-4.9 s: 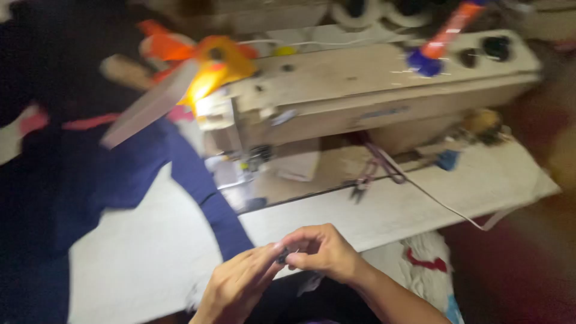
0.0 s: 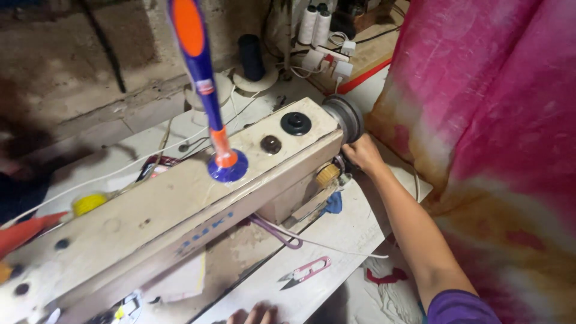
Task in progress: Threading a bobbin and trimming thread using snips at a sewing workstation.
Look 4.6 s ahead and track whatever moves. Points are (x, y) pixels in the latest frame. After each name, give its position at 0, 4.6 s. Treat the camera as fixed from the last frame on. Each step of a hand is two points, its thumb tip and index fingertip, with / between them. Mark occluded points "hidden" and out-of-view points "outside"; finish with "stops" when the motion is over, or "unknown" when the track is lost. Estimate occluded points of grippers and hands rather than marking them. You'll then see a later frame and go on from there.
left hand: (287, 323)/(272, 308) (315, 310)/(300, 288)
right hand: (345, 146)/(349, 146) (377, 160)/(372, 159)

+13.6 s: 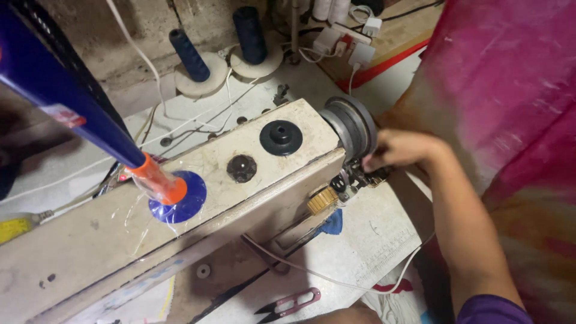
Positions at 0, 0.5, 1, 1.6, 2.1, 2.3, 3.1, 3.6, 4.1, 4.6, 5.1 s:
right hand: (366, 168)/(367, 166) (372, 196)/(373, 190) (253, 317)/(266, 311) outside outside outside outside outside outside outside outside

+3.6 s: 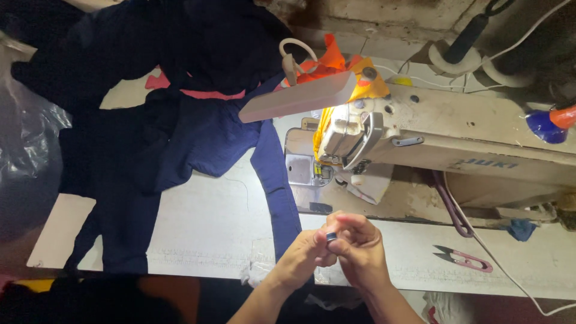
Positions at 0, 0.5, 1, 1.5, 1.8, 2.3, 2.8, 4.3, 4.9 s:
left hand: (320, 234)/(317, 258) (320, 231)/(317, 260) (304, 231)/(301, 214) (319, 237)/(323, 217) (323, 237)/(326, 218) (336, 236)/(331, 232) (325, 233)/(336, 237) (323, 231)/(340, 248) (324, 221)/(348, 237)
right hand: (332, 248)/(341, 218) (332, 239)/(339, 228) (333, 231)/(335, 225) (331, 228)/(327, 225) (334, 231)/(330, 229) (333, 246)/(332, 238) (329, 242)/(347, 208) (330, 241)/(338, 200) (333, 236)/(333, 225)

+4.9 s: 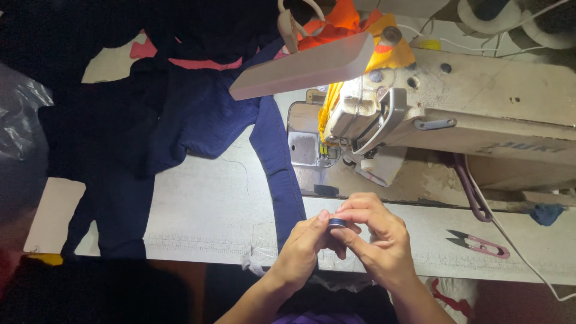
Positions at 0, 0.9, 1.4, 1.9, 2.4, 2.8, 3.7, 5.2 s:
bobbin with navy thread: (337, 222) (339, 223) (339, 225) (336, 224) (330, 231) (331, 224) (329, 221) (328, 214)
left hand: (326, 212)/(353, 229) (329, 217)/(323, 240) (324, 221)/(316, 241) (324, 228)/(329, 216) (323, 210)/(328, 229) (327, 220)/(328, 241) (316, 207)/(308, 234) (315, 219)/(301, 209)
right hand: (335, 231)/(336, 219) (339, 234)/(357, 198) (338, 235)/(357, 197) (339, 236)/(352, 193) (333, 239)/(346, 196) (330, 235)/(336, 209) (328, 231)/(326, 212) (331, 216)/(336, 207)

